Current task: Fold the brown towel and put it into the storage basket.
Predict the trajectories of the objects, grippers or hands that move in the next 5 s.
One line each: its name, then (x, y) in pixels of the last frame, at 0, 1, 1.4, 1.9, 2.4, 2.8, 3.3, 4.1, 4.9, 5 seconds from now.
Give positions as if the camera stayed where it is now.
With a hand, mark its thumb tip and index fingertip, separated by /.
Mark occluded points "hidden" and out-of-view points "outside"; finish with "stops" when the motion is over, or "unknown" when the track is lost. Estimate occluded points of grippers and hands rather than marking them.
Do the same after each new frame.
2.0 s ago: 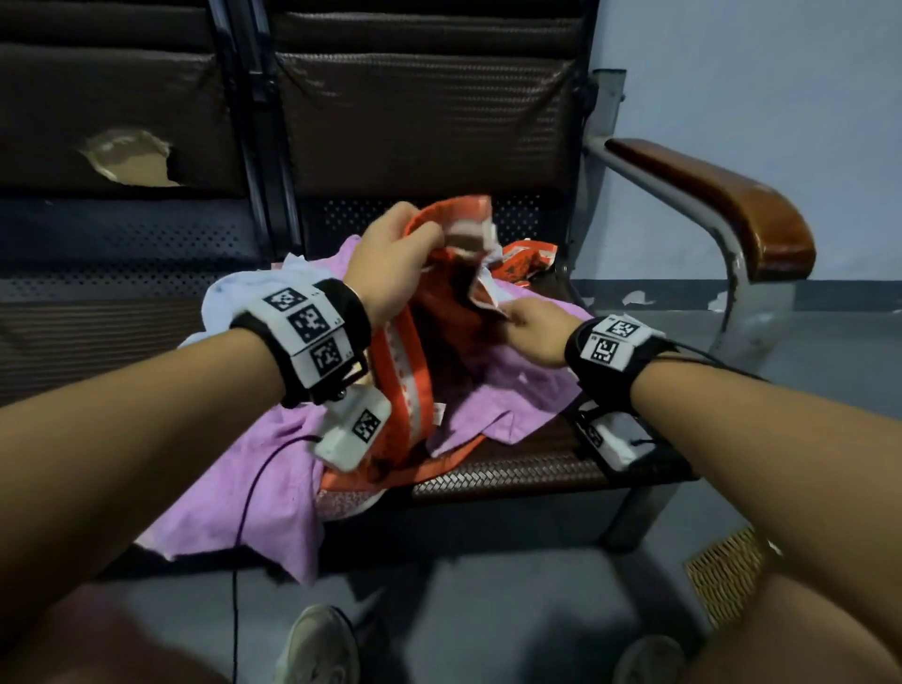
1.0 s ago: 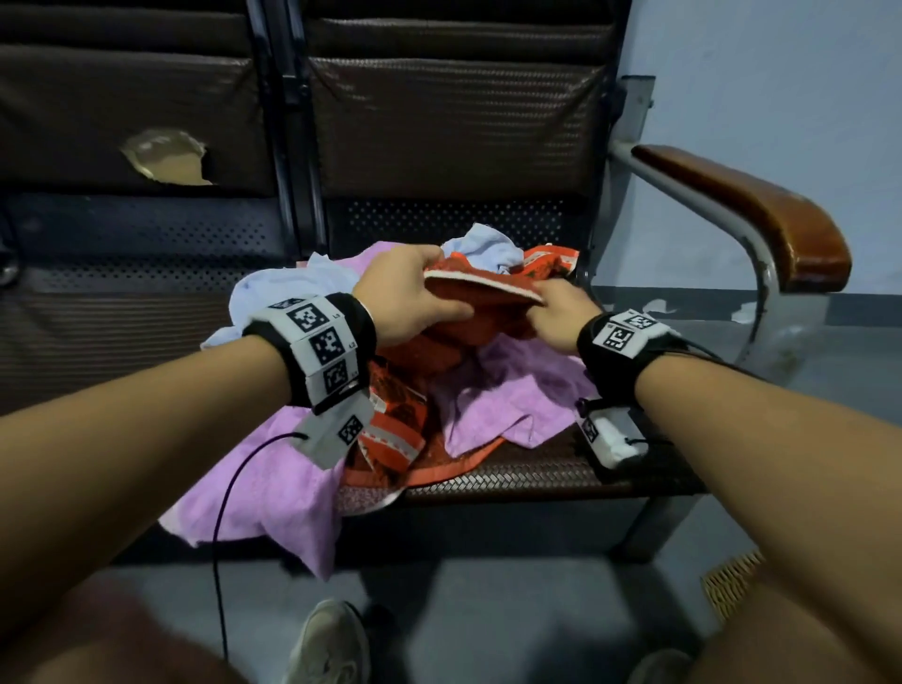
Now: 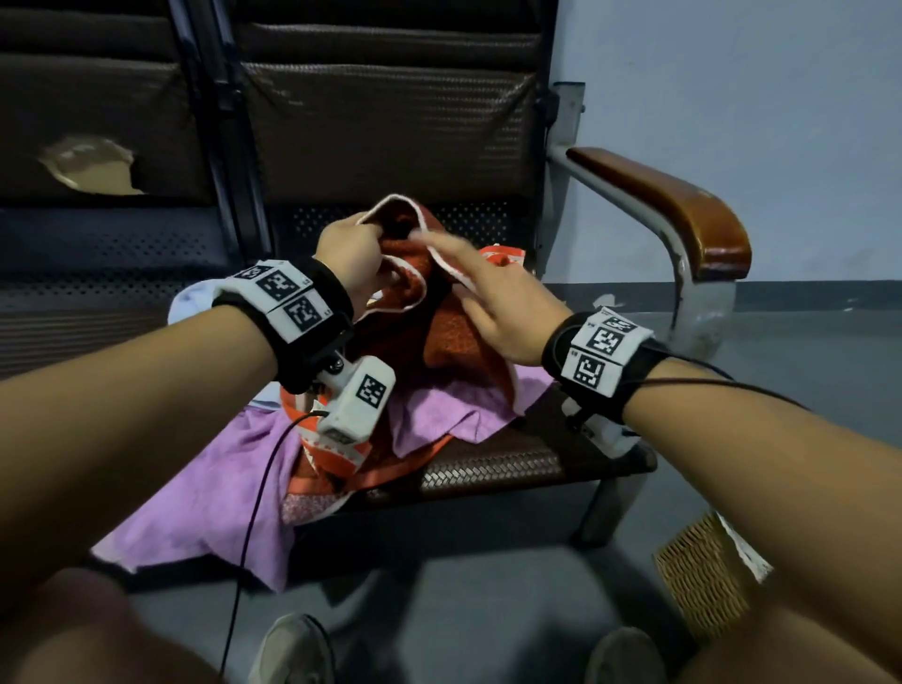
rust-brown towel with leaf border: (430, 322) (437, 311) (427, 321) (423, 322) (423, 330) (432, 287) (439, 216) (511, 209) (497, 146) (483, 211)
left hand: (379, 231)/(402, 220) (361, 225)/(387, 193) (350, 216)/(375, 196) (295, 232)/(306, 228) (313, 204)/(327, 220) (323, 123)/(312, 141) outside (469, 90)/(490, 32) (446, 105)/(452, 84) (430, 194)/(433, 181)
right hand: (462, 291)/(424, 245) (475, 245)/(482, 271) (450, 357)/(471, 368) (532, 248)/(534, 275) (537, 233)/(531, 235) (575, 182)/(567, 164) (538, 82)/(575, 132) (565, 117)/(517, 98) (554, 109)/(550, 102) (539, 202)/(533, 195)

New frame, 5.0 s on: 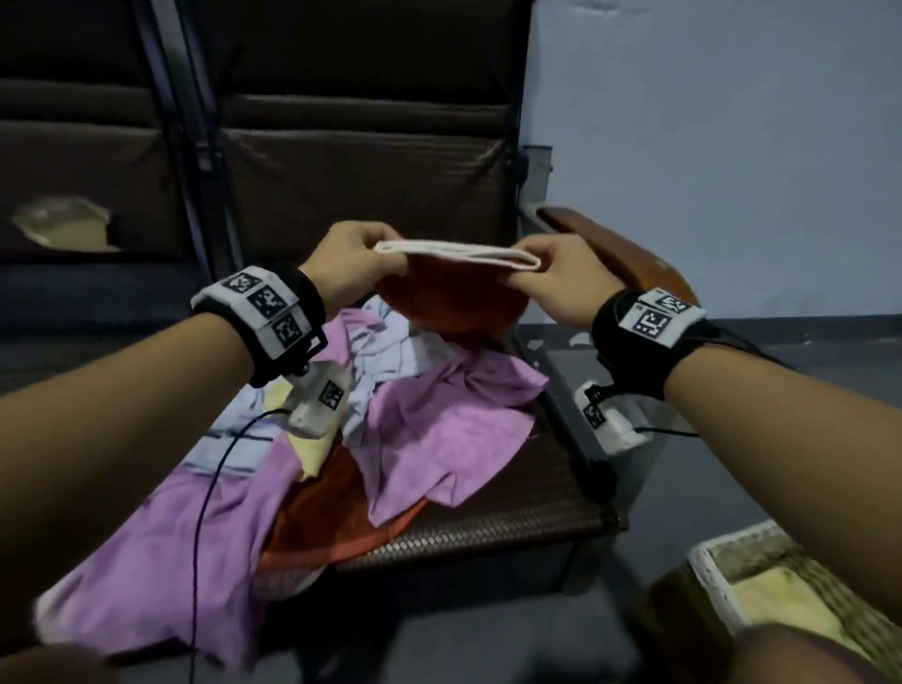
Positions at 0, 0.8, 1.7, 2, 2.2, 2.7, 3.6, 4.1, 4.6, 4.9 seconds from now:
rust-brown towel with leaf border: (454, 289) (447, 398) (442, 406) (444, 426) (440, 419) (432, 425) outside outside outside outside
left hand: (404, 273)/(406, 264) (416, 362)/(409, 354) (392, 412)/(393, 403) (426, 399)/(401, 391) (412, 399)/(392, 384) (396, 455)/(414, 399) outside unknown
right hand: (506, 280)/(500, 275) (482, 358)/(482, 353) (488, 410)/(482, 403) (489, 391)/(491, 403) (471, 374)/(479, 363) (445, 439)/(448, 397) outside unknown

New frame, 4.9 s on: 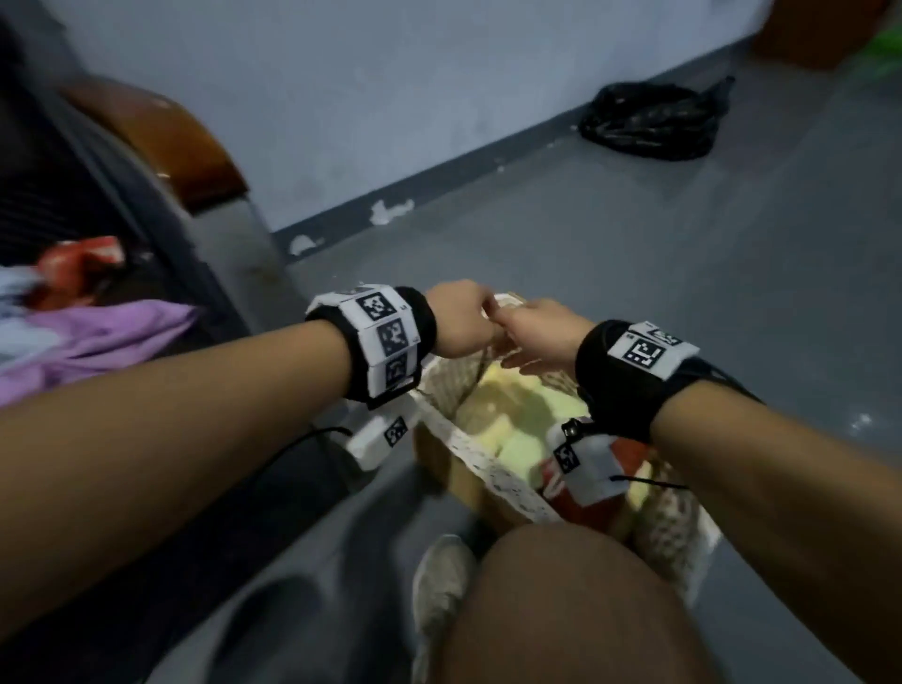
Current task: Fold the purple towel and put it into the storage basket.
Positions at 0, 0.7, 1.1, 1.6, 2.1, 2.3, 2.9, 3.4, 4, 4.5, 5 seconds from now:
purple towel: (99, 338) (99, 338) outside outside outside outside outside outside outside outside outside
left hand: (502, 330)/(497, 327) outside outside outside outside outside outside outside outside outside outside
right hand: (485, 311)/(487, 340) outside outside outside outside outside outside (33, 364)/(51, 374) outside outside outside

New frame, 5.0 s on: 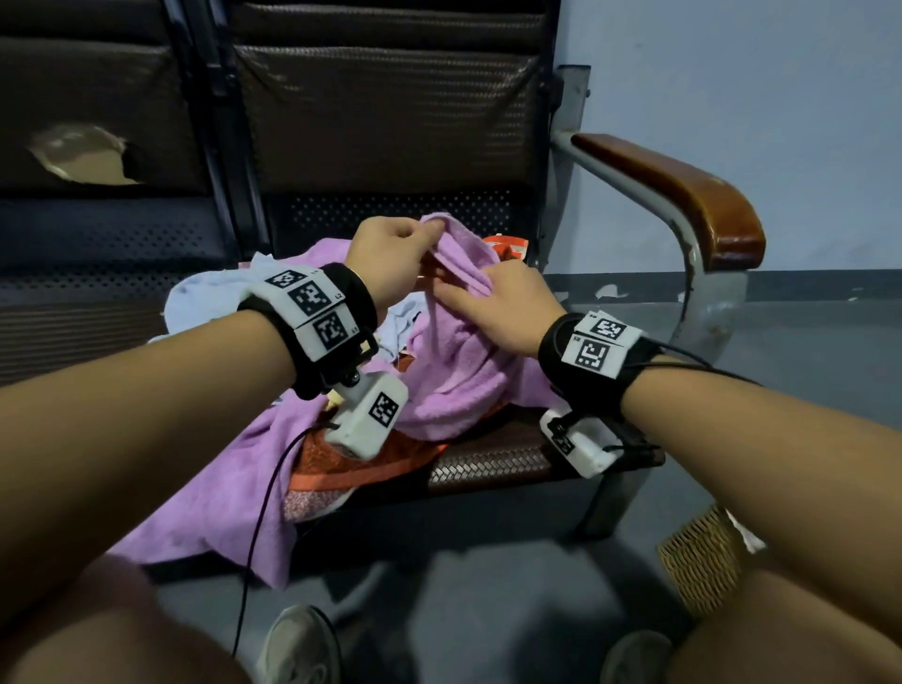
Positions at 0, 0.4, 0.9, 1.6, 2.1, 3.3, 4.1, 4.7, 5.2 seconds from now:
purple towel: (458, 353) (464, 355) (465, 350) (466, 361) (469, 339) (439, 283) (423, 247) (456, 251) (452, 244)
left hand: (438, 225)/(444, 253) (463, 278)/(461, 272) (426, 252)/(414, 242) (466, 249)/(463, 249) (419, 251)/(414, 239) (289, 179)/(307, 165) (204, 71)/(251, 91) (332, 87)/(312, 96) (346, 29)/(357, 92)
right hand: (442, 281)/(472, 320) (481, 285)/(471, 307) (493, 277)/(511, 312) (457, 307)/(496, 325) (515, 265)/(522, 294) (521, 214)/(523, 241) (532, 181)/(575, 205) (618, 120)/(591, 141) (555, 116)/(551, 145)

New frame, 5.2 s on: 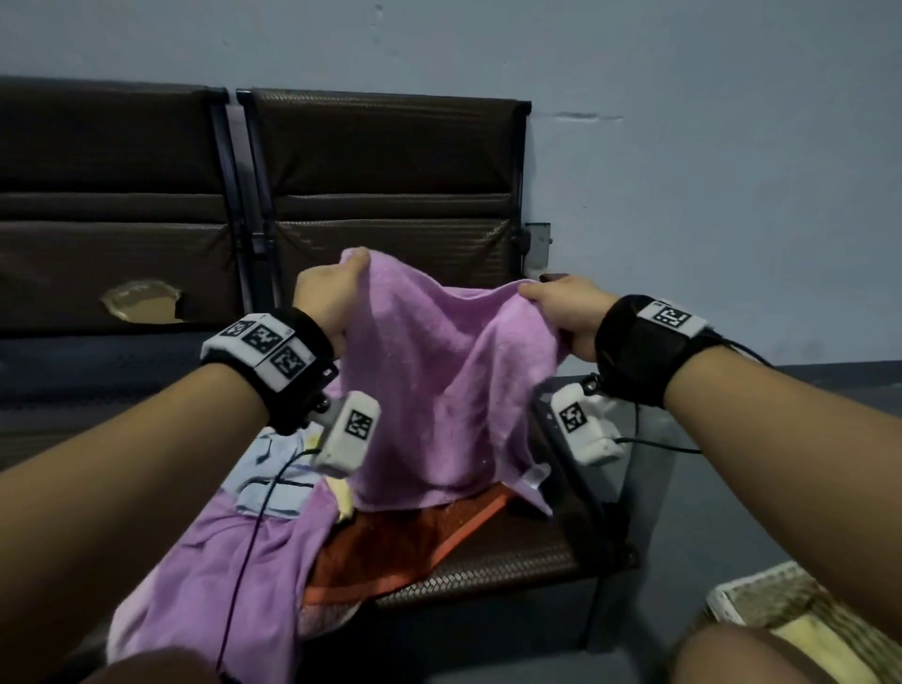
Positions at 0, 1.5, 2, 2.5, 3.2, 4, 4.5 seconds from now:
purple towel: (444, 381) (475, 335) (477, 478) (467, 447) (464, 453) (477, 456) (503, 431)
left hand: (369, 247)/(374, 279) (428, 312)/(433, 298) (436, 464)/(434, 468) (424, 392)/(420, 419) (424, 467)/(415, 474) (436, 485)/(444, 445) (500, 412)/(485, 396)
right hand: (515, 292)/(516, 306) (520, 317)/(520, 332) (513, 474)/(520, 474) (502, 424)/(507, 430) (509, 476)/(512, 474) (514, 432)/(503, 414) (505, 434)/(497, 422)

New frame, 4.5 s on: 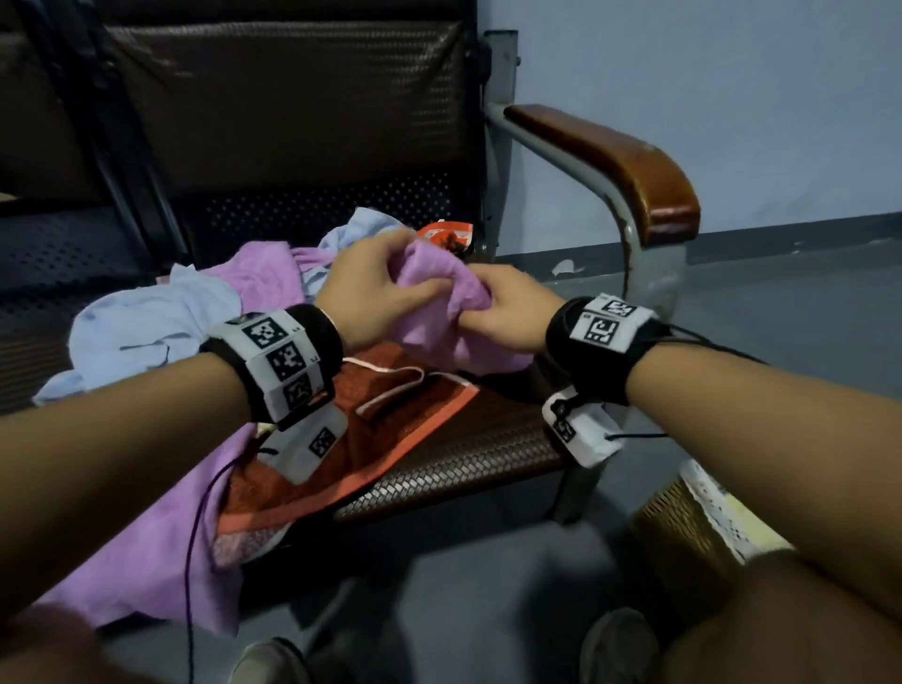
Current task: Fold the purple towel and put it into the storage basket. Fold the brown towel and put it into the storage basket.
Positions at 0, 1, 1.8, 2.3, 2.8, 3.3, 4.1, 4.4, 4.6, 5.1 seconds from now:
purple towel: (451, 307) outside (801, 529) (824, 550) hidden hidden hidden hidden hidden hidden
rust-brown towel with orange hem: (366, 430) (366, 430) (366, 430) (366, 430) (300, 452) (242, 428) (287, 404) (274, 371) (248, 369) (258, 358)
left hand: (450, 284)/(431, 266) outside/(883, 474) (811, 475)/(785, 475) (555, 363)/(559, 355) (300, 430)/(306, 397) (304, 358)/(310, 358) (343, 350)/(335, 324) (292, 293)/(294, 276) (292, 325)/(220, 205) (277, 271)/(271, 259)
right hand: (460, 315)/(451, 300) (890, 488)/(850, 471) (824, 472)/(814, 483) (557, 356)/(545, 374) (369, 411)/(363, 375) (325, 290)/(305, 304) (366, 354)/(357, 332) (423, 358)/(418, 341) (378, 292)/(359, 280) (373, 321)/(362, 322)

